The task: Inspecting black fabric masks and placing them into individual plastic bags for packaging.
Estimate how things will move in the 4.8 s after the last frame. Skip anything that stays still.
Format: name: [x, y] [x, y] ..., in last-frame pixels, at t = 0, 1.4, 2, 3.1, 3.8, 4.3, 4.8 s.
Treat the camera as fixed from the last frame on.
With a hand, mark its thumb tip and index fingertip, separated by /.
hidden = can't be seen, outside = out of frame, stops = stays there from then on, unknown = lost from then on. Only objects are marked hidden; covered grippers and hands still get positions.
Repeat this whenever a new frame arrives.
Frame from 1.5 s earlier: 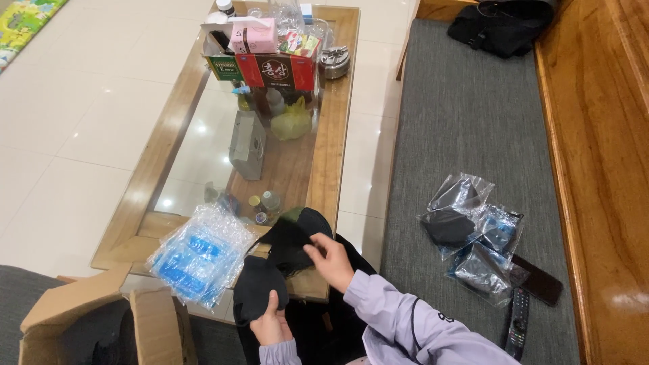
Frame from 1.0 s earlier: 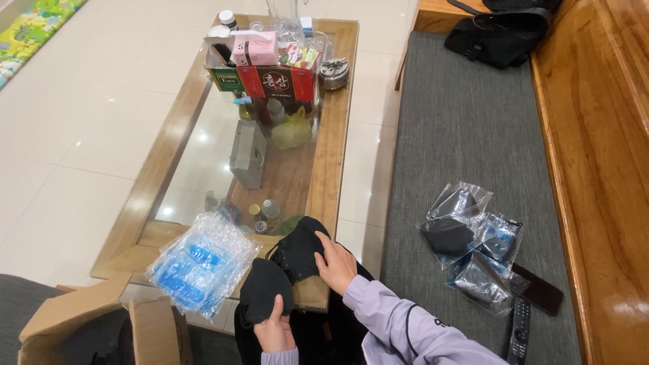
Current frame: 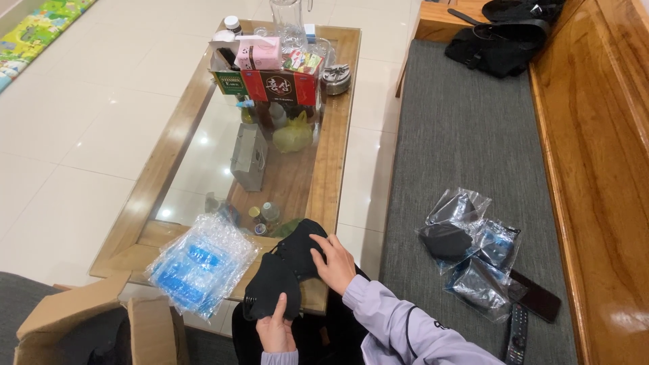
left hand: [284, 295]/[274, 288] [290, 296]/[282, 289] [284, 299]/[277, 291] [274, 302]/[267, 327] [279, 302]/[270, 323] [283, 298]/[282, 308] [296, 298]/[276, 323]
right hand: [313, 249]/[311, 236] [290, 279]/[294, 267] [293, 277]/[289, 272] [316, 258]/[316, 235] [315, 258]/[314, 239] [315, 256]/[315, 239] [294, 268]/[291, 252]

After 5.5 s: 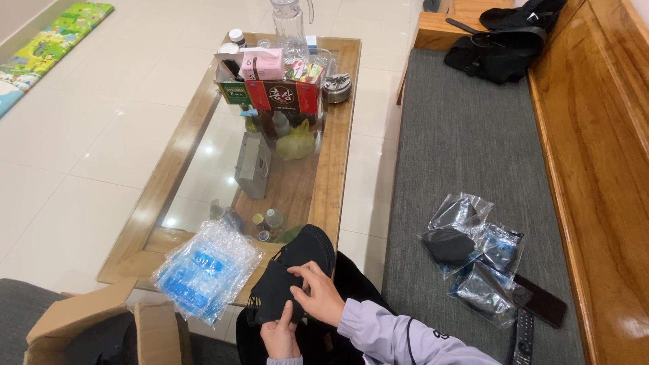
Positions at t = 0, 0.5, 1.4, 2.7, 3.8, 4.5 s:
bunch of black fabric masks: [274, 294] [272, 296] [258, 304] [271, 296] [273, 294] [253, 303]
left hand: [289, 302]/[284, 327] [289, 302]/[283, 330] [271, 310]/[270, 329] [284, 305]/[284, 304] [292, 303]/[288, 294] [267, 310]/[269, 317]
right hand: [293, 288]/[287, 272] [292, 290]/[288, 277] [314, 257]/[317, 254] [318, 259]/[319, 241] [294, 289]/[294, 286] [317, 262]/[320, 252]

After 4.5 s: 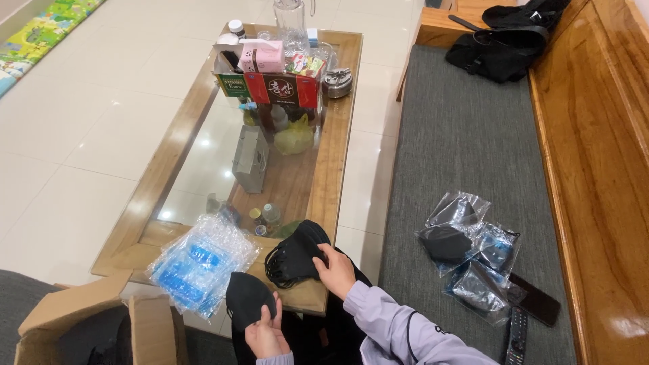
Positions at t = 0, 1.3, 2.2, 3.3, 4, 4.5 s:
stack of black fabric masks: [299, 252] [299, 252] [299, 252] [299, 258] [290, 279] [300, 279]
bunch of black fabric masks: [249, 299] [260, 292] [272, 278] hidden hidden hidden
left hand: [264, 306]/[265, 313] [273, 301]/[274, 299] [289, 302]/[283, 301] [277, 304]/[265, 295] [292, 289]/[255, 262] [298, 296]/[285, 267]
right hand: [315, 258]/[317, 249] [316, 259]/[318, 240] [290, 277]/[289, 270] [311, 259]/[324, 237] [304, 281]/[304, 255] [305, 286]/[298, 271]

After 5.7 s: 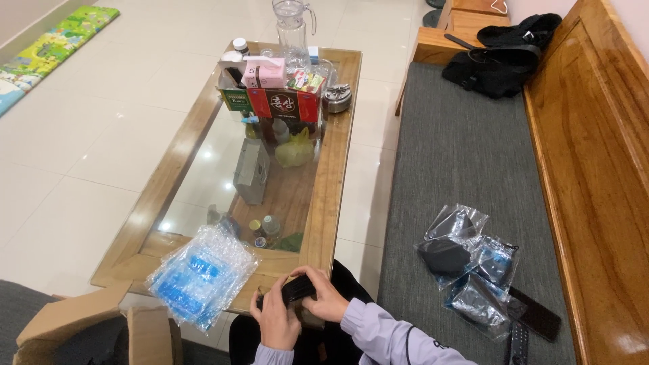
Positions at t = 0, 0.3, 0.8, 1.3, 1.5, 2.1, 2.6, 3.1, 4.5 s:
stack of black fabric masks: [296, 289] [295, 288] [296, 288] [297, 286] [297, 285] [297, 283] [299, 286] [282, 299] [295, 278]
left hand: [288, 313]/[287, 278] [296, 306]/[282, 277] [297, 302]/[283, 276] [285, 303]/[289, 277] [294, 299]/[281, 274] [292, 299]/[285, 275] [286, 305]/[290, 283] [240, 297]/[259, 278] [221, 282]/[218, 276]
right hand: [309, 299]/[293, 278] [310, 297]/[295, 269] [309, 296]/[296, 278] [308, 292]/[297, 276] [308, 292]/[297, 277] [306, 290]/[298, 275] [305, 291]/[300, 280] [291, 305]/[284, 286] [293, 279]/[298, 273]

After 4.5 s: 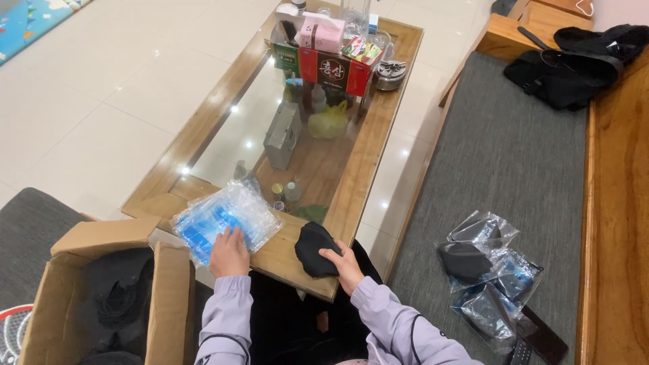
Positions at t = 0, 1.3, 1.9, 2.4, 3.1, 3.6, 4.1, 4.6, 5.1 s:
stack of black fabric masks: [317, 249] [344, 234] [347, 250] [345, 262] [336, 270] [335, 257] [300, 273] [325, 269] [336, 270]
clear plastic bag with blue print: [227, 222] [284, 237] [293, 244] [298, 231] [308, 245] [328, 252] [296, 275] [325, 268] [336, 269]
left hand: [242, 236]/[239, 229] [277, 275]/[292, 265] [315, 258]/[308, 257] [309, 256]/[310, 253] [308, 260]/[301, 245] [303, 264]/[306, 255] [284, 269]/[286, 255] [280, 273]/[266, 240] [309, 273]/[307, 255]
right hand: [315, 250]/[320, 245] [348, 234]/[350, 224] [339, 248]/[346, 244] [335, 258]/[341, 255] [327, 252]/[329, 258] [328, 251]/[325, 238] [328, 251]/[332, 236] [317, 273]/[317, 251] [322, 281]/[322, 243]

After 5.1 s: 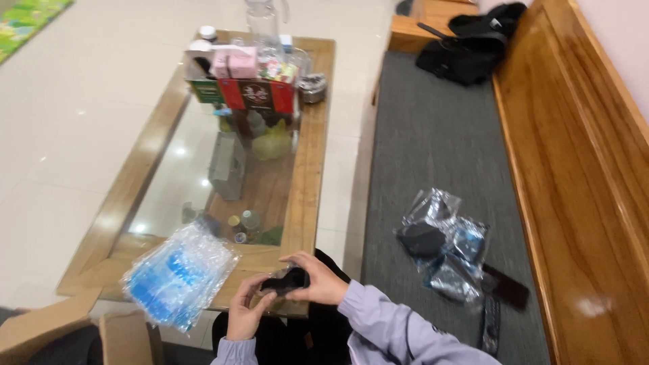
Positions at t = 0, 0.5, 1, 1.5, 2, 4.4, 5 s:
stack of black fabric masks: [285, 282] [407, 239] [447, 258] [450, 269] stops
clear plastic bag with blue print: [285, 281] [409, 235] [448, 258] [451, 270] stops
left hand: [275, 294]/[269, 276] [275, 296]/[266, 278] [270, 295]/[267, 283] [266, 294]/[263, 283] [203, 285]/[196, 275] unknown
right hand: [286, 298]/[279, 260] [382, 246]/[396, 239] [430, 266]/[453, 270] [448, 264]/[490, 264] [321, 249]/[317, 240] [272, 265]/[268, 266] [272, 265]/[268, 265]

